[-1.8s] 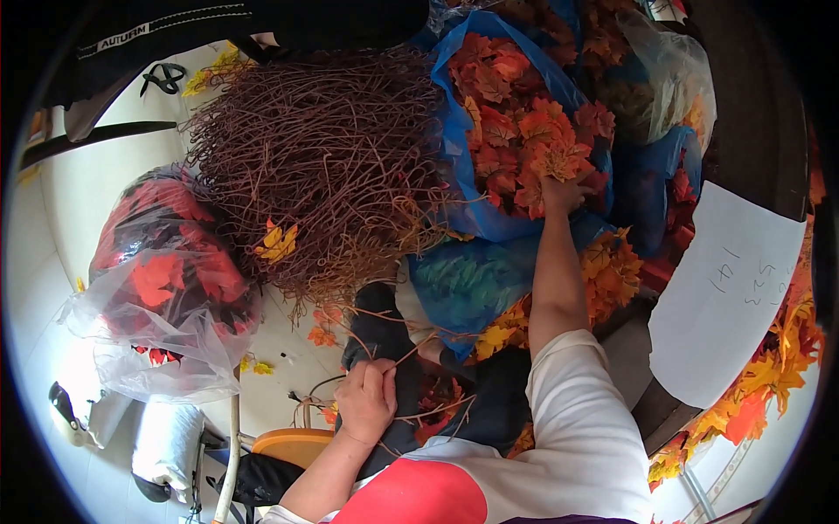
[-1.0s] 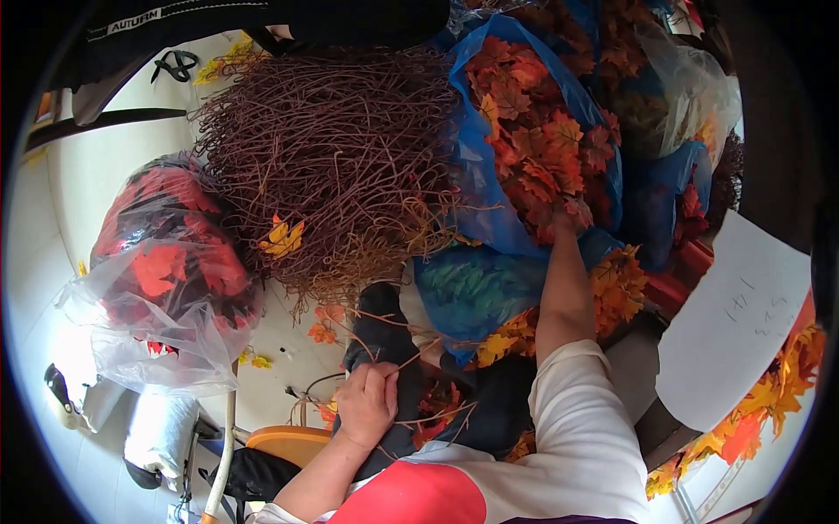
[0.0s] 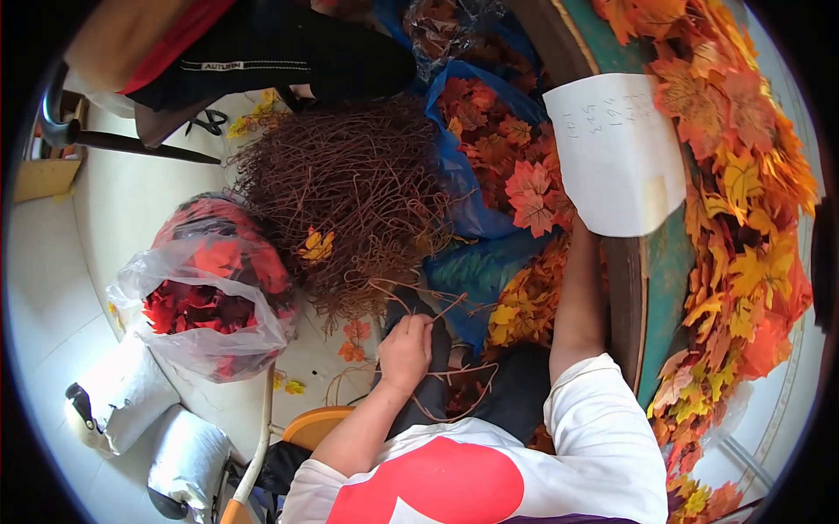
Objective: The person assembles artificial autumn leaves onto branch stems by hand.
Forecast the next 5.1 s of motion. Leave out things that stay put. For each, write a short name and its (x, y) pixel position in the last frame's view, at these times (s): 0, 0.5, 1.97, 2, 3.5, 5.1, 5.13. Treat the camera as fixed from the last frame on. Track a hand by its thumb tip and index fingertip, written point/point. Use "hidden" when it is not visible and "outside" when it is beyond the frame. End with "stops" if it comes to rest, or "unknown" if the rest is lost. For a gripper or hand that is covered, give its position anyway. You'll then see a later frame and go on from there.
brown branch stem with loop end: (430, 321) (430, 322) (425, 315) (429, 316) (422, 313) (438, 320) (406, 325)
bunch of red-orange maple leaves: (540, 194) (489, 183) (752, 430) (747, 432) (717, 417) hidden hidden
left hand: (429, 327)/(427, 322) (433, 327)/(431, 322) (423, 316)/(420, 311) (423, 316)/(420, 311) (417, 314)/(415, 312) (413, 328)/(410, 324) (408, 328)/(405, 324)
right hand: (577, 187)/(583, 180) (514, 178)/(519, 171) (759, 425)/(758, 418) (754, 426)/(753, 421) (717, 387)/(730, 379) (466, 175)/(457, 142) (458, 175)/(446, 142)

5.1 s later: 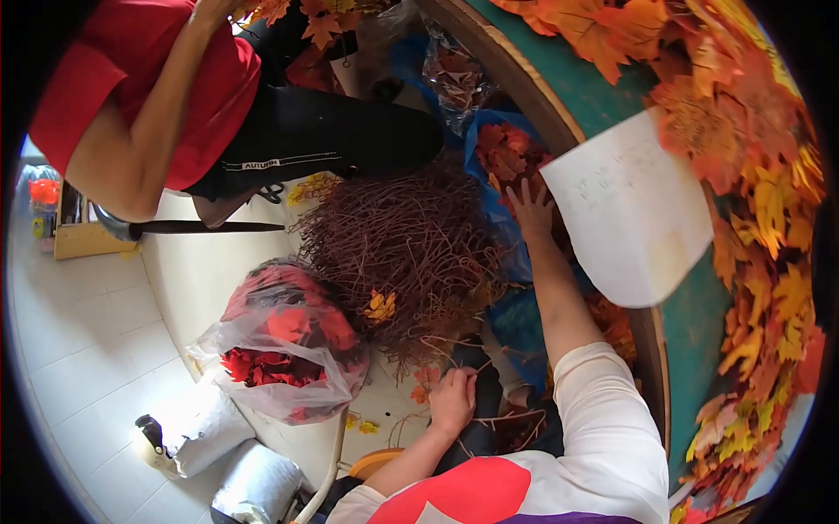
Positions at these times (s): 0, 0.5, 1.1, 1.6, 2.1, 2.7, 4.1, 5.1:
brown branch stem with loop end: (472, 373) (484, 372) (487, 371) (484, 370) (488, 369) (491, 368) (491, 366) (494, 360)
bunch of stacked red-orange maple leaves: (518, 170) (546, 183) (550, 194) (548, 198) (558, 205) (550, 206) (555, 210) (494, 340)
left hand: (474, 377)/(471, 373) (484, 377)/(481, 372) (486, 376)/(484, 372) (483, 375)/(480, 370) (487, 373)/(485, 370) (489, 373)/(486, 369) (490, 371)/(488, 368) (496, 363)/(494, 358)
right hand: (526, 216)/(510, 184) (538, 218)/(527, 205) (533, 217)/(531, 202) (538, 210)/(532, 205) (564, 223)/(568, 201) (556, 210)/(561, 179) (601, 212)/(608, 200) (573, 285)/(580, 246)

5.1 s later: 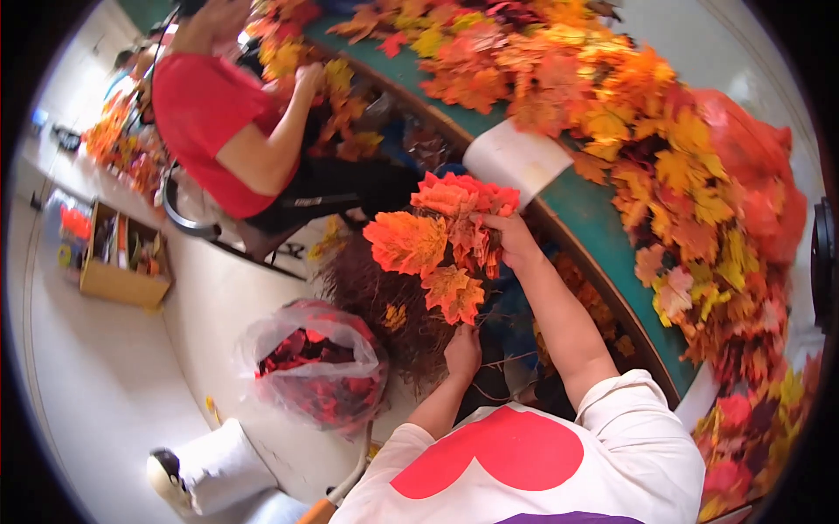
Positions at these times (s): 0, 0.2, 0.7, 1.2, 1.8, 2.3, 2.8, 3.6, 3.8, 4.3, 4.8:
brown branch stem with loop end: (475, 330) (470, 332) (472, 332) (477, 321) (512, 296) (532, 283) (632, 332) (634, 342) (649, 353) (726, 386) (662, 362)
bunch of stacked red-orange maple leaves: (443, 236) (539, 175) hidden (771, 326) stops
left hand: (477, 331)/(474, 329) (469, 333)/(466, 329) (472, 334)/(470, 332) (475, 326)/(473, 325) (512, 304)/(510, 301) (536, 289)/(534, 292) (630, 342)/(627, 340) (632, 353)/(628, 350) (646, 363)/(643, 360) (719, 394)/(719, 394) (658, 371)/(656, 373)
right hand: (479, 214)/(477, 196) (580, 167)/(581, 156) unknown

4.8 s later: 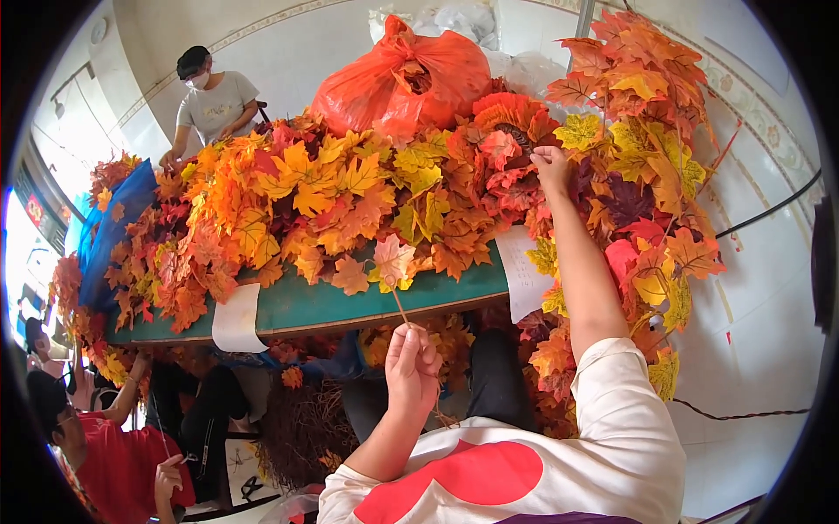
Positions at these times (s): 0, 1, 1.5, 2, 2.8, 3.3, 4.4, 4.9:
brown branch stem with loop end: (406, 324) (395, 312) (406, 323) (414, 322) (432, 331) (431, 326) (378, 322) (386, 315)
small red maple leaf: (527, 177) (434, 257) (435, 362) (439, 369) (439, 376) (448, 369) (413, 325) (408, 323)
yellow and orange maple leaf sprig: hidden hidden hidden hidden hidden (427, 214) (422, 181) (463, 154)
left hand: (411, 332)/(413, 333) (397, 321)/(399, 321) (402, 325)/(409, 325) (414, 328)/(420, 326) (431, 343)/(435, 334) (434, 350)/(432, 330) (396, 341)/(396, 329) (402, 333)/(399, 318)
right hand: (532, 154)/(536, 151) (458, 241)/(456, 238) (431, 333)/(430, 309) (436, 335)/(439, 319) (443, 343)/(442, 326) (439, 328)/(436, 316) (440, 182)/(446, 172) (486, 141)/(484, 137)

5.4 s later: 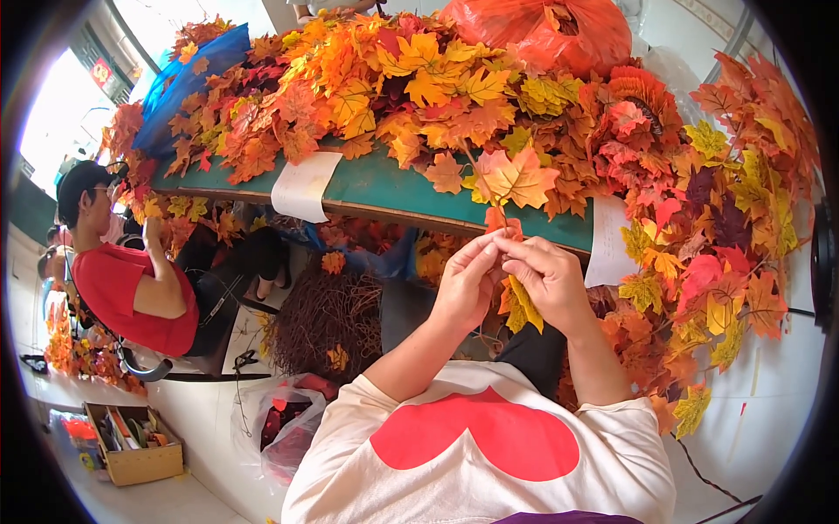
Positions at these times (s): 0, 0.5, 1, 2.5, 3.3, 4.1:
brown branch stem with loop end: (498, 236) (520, 255) (492, 245) (487, 233) (491, 237) (483, 236)
small red maple leaf: (502, 223) (507, 225) (523, 219) (535, 221) stops
yellow and orange maple leaf sprig: (520, 299) (546, 306) (524, 301) stops
left hand: (493, 247)/(503, 232) (507, 250)/(517, 253) (490, 243)/(495, 236) stops
right hand: (512, 265)/(502, 242) (529, 274)/(521, 250) (509, 265)/(510, 238) (514, 266)/(513, 243) (513, 269)/(514, 249) (512, 264)/(519, 251)

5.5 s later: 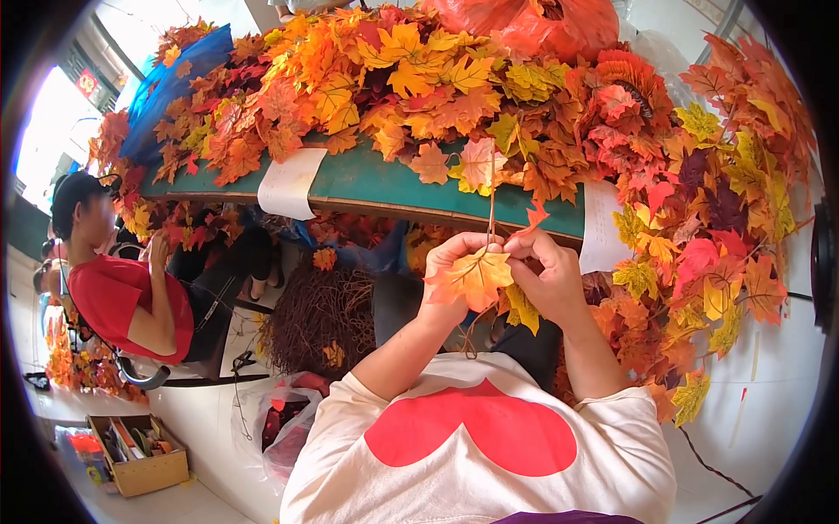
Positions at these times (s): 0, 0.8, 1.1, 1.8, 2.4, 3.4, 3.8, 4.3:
brown branch stem with loop end: (490, 236) (491, 229) (501, 240) (469, 230) (442, 224) (452, 219) (453, 212) (458, 220)
small red maple leaf: (536, 215) (531, 210) (523, 201) (447, 225) (426, 222) (439, 222) (438, 211) (431, 214)
yellow and orange maple leaf sprig: (516, 299) (512, 292) (531, 274) (502, 231) (470, 228) (483, 229) (481, 214) (479, 211)
orange-brown maple leaf sprig: hidden hidden hidden (545, 176) (545, 176) (549, 169) (561, 155) (510, 262)
left hand: (488, 249)/(491, 239) (488, 245)/(493, 236) (491, 241)/(500, 231) (472, 247)/(481, 240) (443, 239)/(448, 227) (456, 239)/(462, 229) (458, 223)/(462, 213) (467, 231)/(471, 219)
right hand: (505, 261)/(512, 247) (504, 254)/(511, 246) (509, 233)/(517, 227) (543, 214)/(536, 204) (558, 155)/(558, 152) (556, 139)/(555, 135) (566, 127)/(570, 130) (499, 245)/(506, 240)

